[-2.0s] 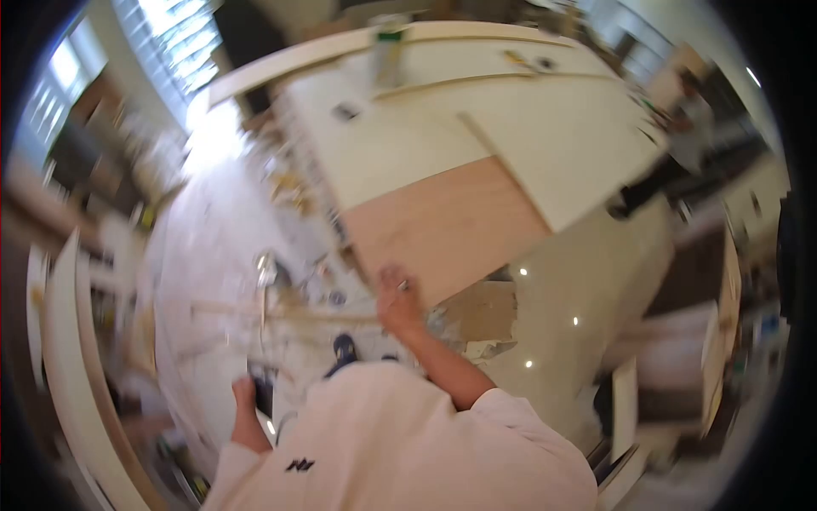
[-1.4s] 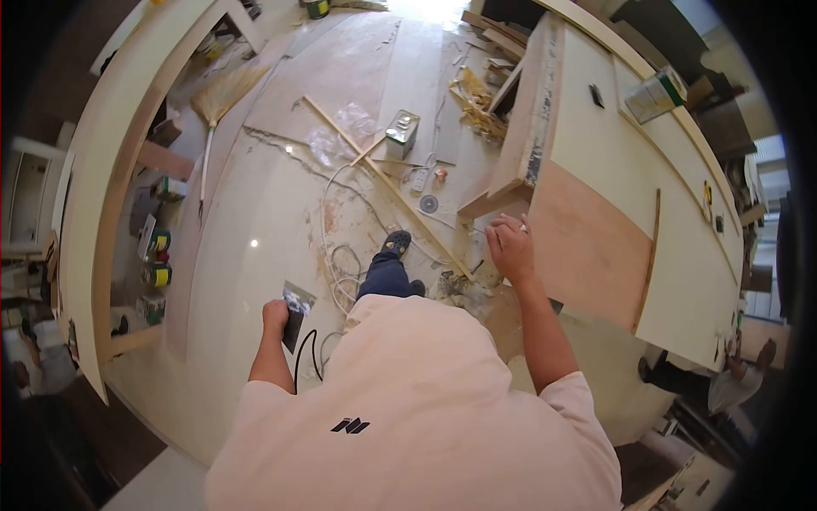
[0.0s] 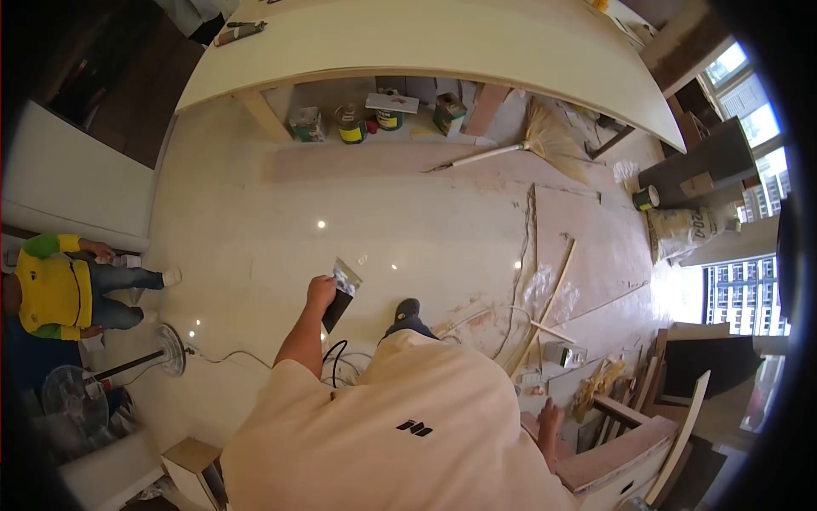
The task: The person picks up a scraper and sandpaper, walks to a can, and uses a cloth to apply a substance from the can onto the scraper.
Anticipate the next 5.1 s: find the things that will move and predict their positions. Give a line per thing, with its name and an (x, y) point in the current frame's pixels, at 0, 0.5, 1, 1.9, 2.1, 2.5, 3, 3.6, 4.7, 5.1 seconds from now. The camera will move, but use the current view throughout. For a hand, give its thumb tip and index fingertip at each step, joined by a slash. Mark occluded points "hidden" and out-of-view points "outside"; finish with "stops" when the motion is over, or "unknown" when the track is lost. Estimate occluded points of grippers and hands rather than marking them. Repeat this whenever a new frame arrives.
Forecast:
green and yellow round can with gold lid: (350, 124) (350, 124) (350, 124) (351, 127) (356, 123) (333, 132) (313, 152) (377, 131) (474, 274) (486, 264)
stained metal scraper blade: (346, 277) (311, 285) (317, 290) (358, 289) (360, 295) (325, 275) (259, 253) (259, 100) (361, 88) (372, 92)
dark square sandpaper sheet: (336, 309) (316, 318) (341, 311) (375, 292) (379, 299) (346, 279) (287, 274) (241, 140) (322, 116) (335, 119)
left hand: (333, 279)/(333, 283) (304, 295)/(303, 299) (315, 304)/(323, 305) (357, 295)/(364, 297) (358, 302)/(366, 304) (325, 282)/(334, 283) (260, 265)/(269, 269) (242, 113)/(246, 117) (339, 93)/(342, 103) (350, 96)/(352, 106)
right hand: (547, 402)/(542, 408) (523, 241)/(529, 241) (368, 130)/(371, 130) (343, 122)/(346, 118) (347, 114)/(351, 112) (318, 130)/(329, 123) (306, 139)/(317, 131) (354, 131)/(370, 122) (446, 255)/(475, 265) (469, 251)/(497, 262)

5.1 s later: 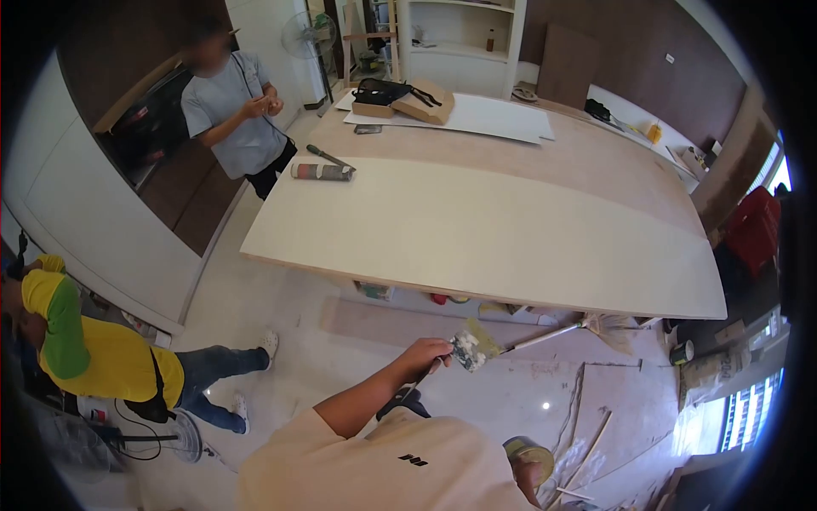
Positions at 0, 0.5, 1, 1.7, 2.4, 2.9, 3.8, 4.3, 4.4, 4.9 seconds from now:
green and yellow round can with gold lid: (527, 460) (507, 479) outside outside hidden hidden hidden hidden hidden hidden
stained metal scraper blade: (474, 345) (501, 367) (522, 444) outside hidden hidden hidden hidden hidden hidden
dark square sandpaper sheet: (431, 368) (440, 371) (477, 417) outside hidden hidden hidden hidden hidden hidden
left hand: (451, 346)/(451, 356) (480, 357)/(472, 365) (516, 420)/(505, 424) outside unknown
right hand: (516, 457)/(538, 465) (510, 481)/(514, 494) outside unknown

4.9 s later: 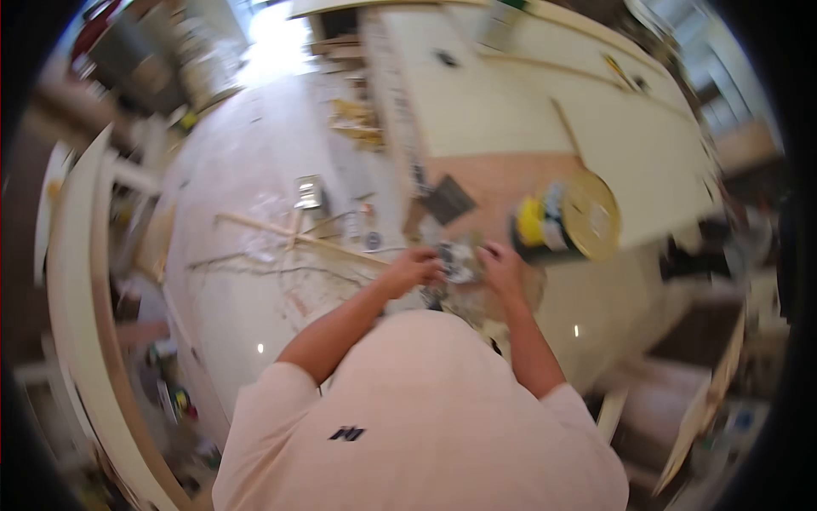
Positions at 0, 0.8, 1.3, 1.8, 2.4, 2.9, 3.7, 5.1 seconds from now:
stained metal scraper blade: (460, 261) (470, 253) (471, 251) (434, 268) (225, 421) (196, 400) (184, 413) (188, 375)
left hand: (439, 262)/(442, 257) (292, 357)/(292, 361) (333, 368)/(334, 369) (332, 399)/(333, 400) (274, 469)/(278, 467) (181, 459)/(184, 456) (173, 435)/(176, 434) (165, 407)/(166, 407)
right hand: (479, 251)/(482, 246) (472, 245)/(488, 248) (476, 239)/(486, 246) (438, 269)/(439, 260) (222, 421)/(222, 414) (194, 396)/(196, 394) (185, 410)/(186, 409) (188, 375)/(189, 371)

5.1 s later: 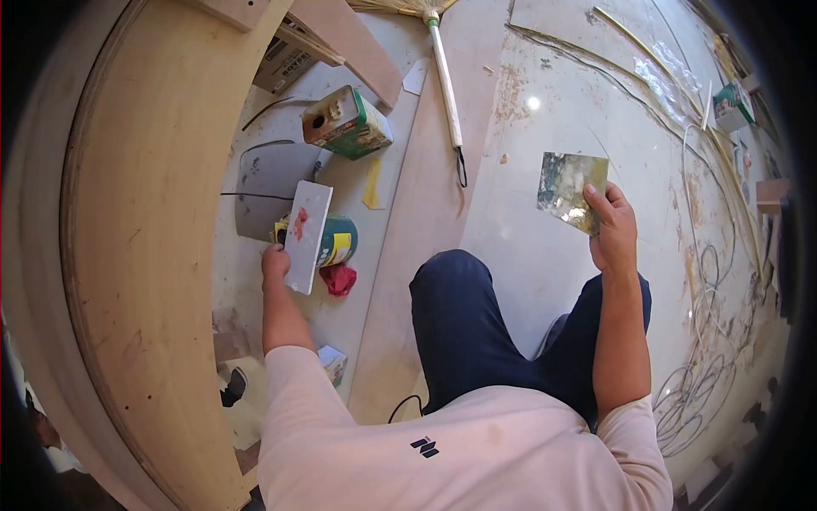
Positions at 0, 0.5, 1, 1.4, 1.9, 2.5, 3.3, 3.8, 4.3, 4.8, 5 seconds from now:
stained metal scraper blade: (572, 189) (566, 182) (645, 267) hidden hidden hidden hidden hidden hidden hidden hidden
yellow cloth: (281, 231) (272, 261) (542, 273) hidden hidden hidden hidden hidden hidden hidden hidden
left hand: (280, 249)/(281, 249) (268, 266)/(260, 261) (526, 275)/(527, 260) (716, 401)/(695, 367) unknown
right hand: (589, 186)/(585, 179) (581, 178)/(576, 171) (632, 276)/(623, 263) unknown

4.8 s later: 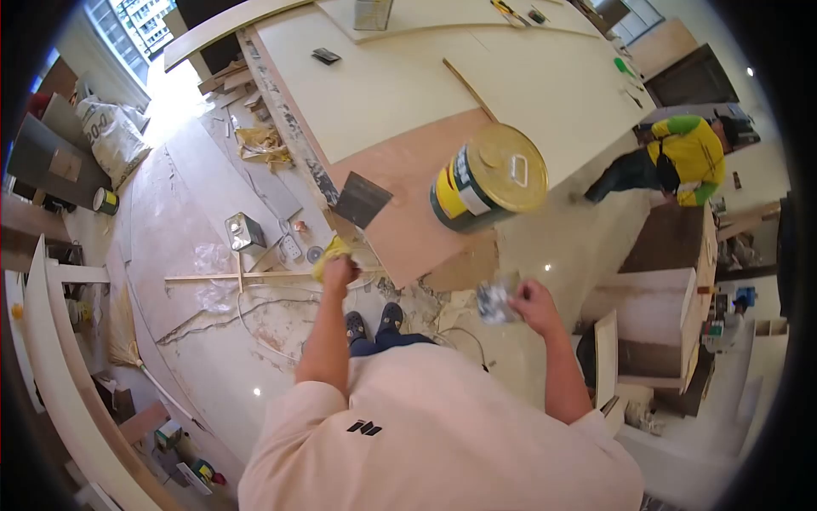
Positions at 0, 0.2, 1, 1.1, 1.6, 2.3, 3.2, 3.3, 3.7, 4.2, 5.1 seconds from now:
green and yellow round can with gold lid: (489, 179) (489, 179) (489, 179) (489, 179) (489, 179) (489, 179) (489, 179) (489, 179) (489, 179) (489, 179) (469, 180)
stained metal scraper blade: (499, 299) (443, 273) (420, 281) stops
yellow cloth: (332, 254) (305, 267) (335, 289) (384, 280) (447, 256) (405, 240) (358, 273) (366, 278) (373, 266) (406, 215) (426, 238)
left hand: (349, 256)/(353, 260) (303, 286)/(306, 286) (320, 305)/(322, 287) (361, 296)/(362, 272) (443, 254)/(435, 242) (402, 247)/(386, 215) (324, 284)/(310, 267) (331, 284)/(316, 264) (358, 266)/(357, 258) (408, 217)/(407, 201) (424, 228)/(426, 207)
right hand: (508, 304)/(518, 300) (460, 276)/(473, 269) (394, 308)/(396, 273) (400, 305)/(397, 269) (478, 272)/(470, 250) (428, 239)/(425, 226) (377, 251)/(369, 233) (380, 256)/(371, 235) (396, 243)/(394, 240) (554, 197)/(576, 159) (497, 226)/(514, 174)

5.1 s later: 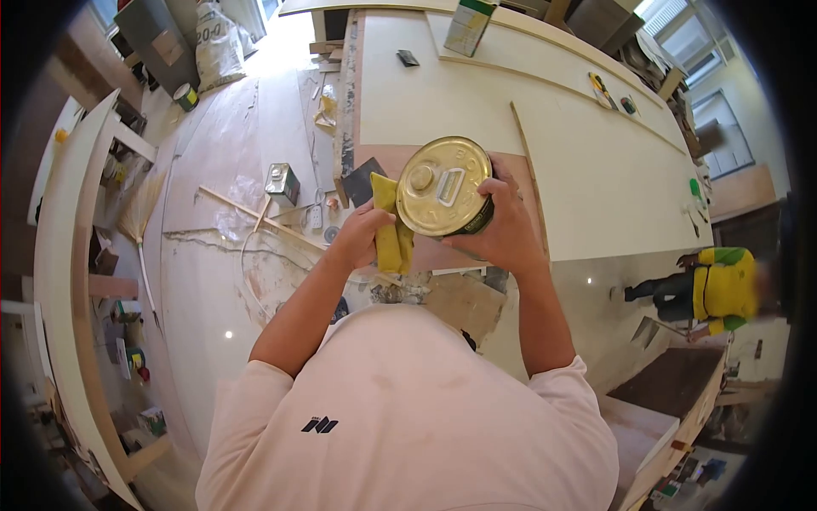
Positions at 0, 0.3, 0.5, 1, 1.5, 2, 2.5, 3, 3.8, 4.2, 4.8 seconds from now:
green and yellow round can with gold lid: (453, 192) (433, 198) (424, 203) (422, 206) (425, 209) (437, 210) (448, 212) (457, 198) (486, 189) stops
stained metal scraper blade: (388, 283) (388, 283) (388, 283) (388, 283) (388, 283) (388, 283) (388, 283) (388, 283) (388, 283) (366, 245) (370, 239)
yellow cloth: (389, 226) (363, 237) (354, 239) (355, 246) (356, 248) (362, 248) (373, 245) (381, 226) (390, 234) (372, 247) (375, 235)
left hand: (390, 214)/(404, 200) (347, 205)/(373, 205) (342, 210)/(365, 209) (355, 225)/(366, 218) (358, 225)/(369, 223) (367, 224)/(379, 222) (376, 223)/(389, 221) (385, 202)/(397, 200) (380, 242)/(385, 229) (359, 239)/(352, 240) (361, 239)/(350, 246)
right hand: (452, 237)/(484, 189) (414, 243)/(432, 197) (398, 245)/(409, 201) (381, 248)/(381, 205) (375, 250)/(368, 211) (377, 248)/(370, 212) (394, 255)/(387, 227) (432, 235)/(460, 203) (412, 252)/(425, 242) (378, 250)/(383, 238) (383, 228)/(381, 223)

